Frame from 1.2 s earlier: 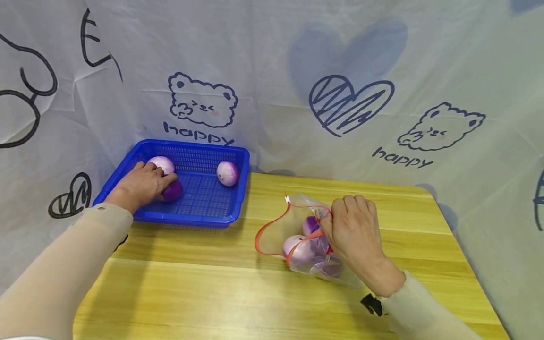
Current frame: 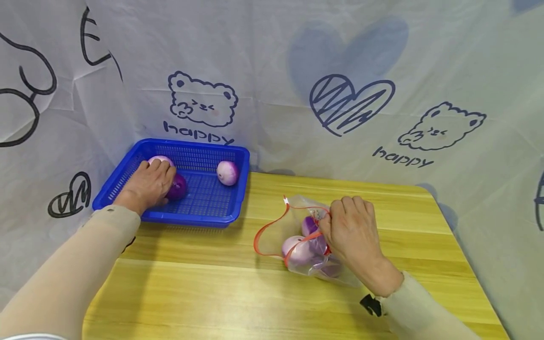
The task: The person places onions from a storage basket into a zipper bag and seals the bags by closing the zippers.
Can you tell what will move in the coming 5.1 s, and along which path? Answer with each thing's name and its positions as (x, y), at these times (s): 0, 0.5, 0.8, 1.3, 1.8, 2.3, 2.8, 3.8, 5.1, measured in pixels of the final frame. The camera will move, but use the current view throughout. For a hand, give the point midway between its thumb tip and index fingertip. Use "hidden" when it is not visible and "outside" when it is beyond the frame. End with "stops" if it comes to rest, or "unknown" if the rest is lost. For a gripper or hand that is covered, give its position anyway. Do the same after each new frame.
dark purple onion: (174, 187) (172, 177) (171, 172) (176, 169) (191, 170) (217, 182) (251, 201) (293, 226) (307, 218)
left hand: (175, 184) (172, 177) (169, 173) (174, 170) (188, 172) (212, 181) (245, 200) (286, 220) (279, 210)
right hand: (330, 216) (331, 216) (332, 216) (331, 214) (331, 212) (328, 206) (326, 200) (318, 202) (329, 201)

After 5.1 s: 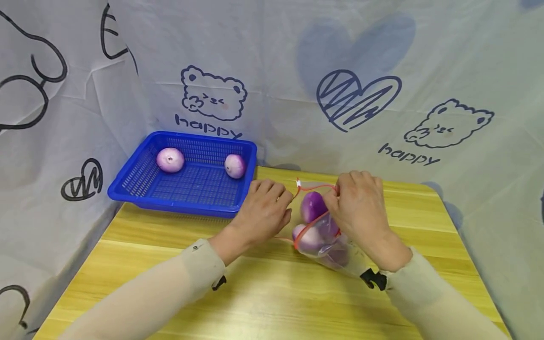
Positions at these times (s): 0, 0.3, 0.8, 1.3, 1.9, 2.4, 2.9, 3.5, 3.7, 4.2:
left hand: (284, 202) (276, 200) (245, 184) (219, 177) (204, 167) (210, 155) (223, 155) (233, 155) (230, 154) (240, 156)

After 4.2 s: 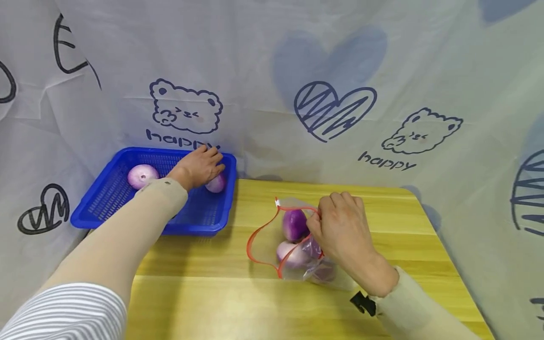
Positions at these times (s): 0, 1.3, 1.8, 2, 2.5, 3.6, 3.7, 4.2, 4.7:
purple and white onion: (215, 181) (211, 176) (203, 167) (200, 163) (193, 158) (223, 180) (231, 188) (271, 228) (306, 249)
clear bag with red zipper: (300, 245) (298, 244) (296, 244) (296, 245) (296, 245) (298, 246) (297, 245) (300, 250) (304, 255)
left hand: (219, 169) (211, 174) (201, 167) (197, 164) (188, 159) (218, 183) (226, 189) (262, 223) (293, 237)
right hand: (320, 216) (318, 216) (314, 216) (313, 216) (312, 213) (314, 205) (313, 204) (311, 206) (310, 211)

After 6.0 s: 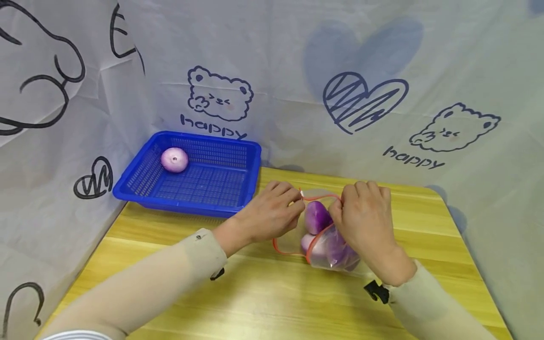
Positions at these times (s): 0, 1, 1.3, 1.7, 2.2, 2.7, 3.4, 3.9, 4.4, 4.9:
left hand: (295, 207) (218, 171) (188, 154) (171, 144) (172, 144) (179, 150) (183, 154) stops

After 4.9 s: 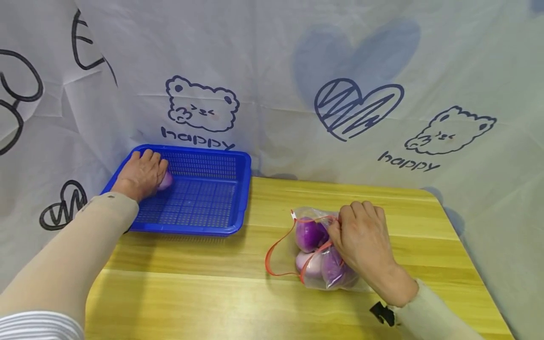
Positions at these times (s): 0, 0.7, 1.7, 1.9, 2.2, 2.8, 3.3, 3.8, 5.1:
pale pink onion: (161, 178) (161, 163) (158, 159) (161, 159) (165, 160) (178, 161) (197, 166) (242, 195) (318, 232)
clear bag with red zipper: (314, 252) (315, 253) (315, 253) (317, 253) (317, 252) (318, 253) (320, 254) (322, 252) (329, 259)
left hand: (164, 172) (159, 164) (156, 163) (158, 162) (163, 161) (175, 160) (194, 165) (236, 193) (316, 224)
right hand: (338, 222) (335, 222) (333, 220) (334, 219) (335, 218) (336, 218) (337, 215) (334, 210) (331, 211)

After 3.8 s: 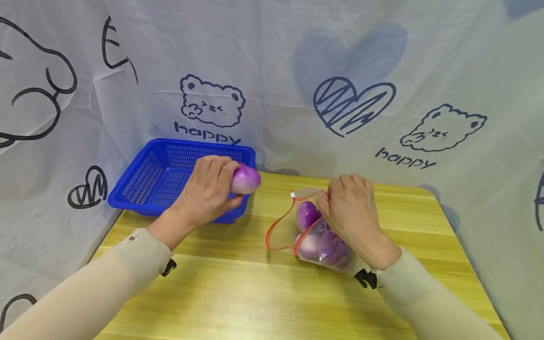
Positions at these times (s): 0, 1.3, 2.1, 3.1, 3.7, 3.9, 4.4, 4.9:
pale pink onion: (245, 179) (313, 216) hidden hidden hidden hidden hidden hidden
clear bag with red zipper: (316, 234) (323, 241) (323, 238) (310, 239) (307, 227) (303, 223) (293, 224) (281, 240)
left hand: (240, 180) (312, 211) (307, 209) (283, 205) (271, 194) (266, 191) (249, 191) (228, 202)
right hand: (328, 197) (326, 198) (331, 199) (328, 194) (337, 195) (348, 213) (351, 222) (342, 217)

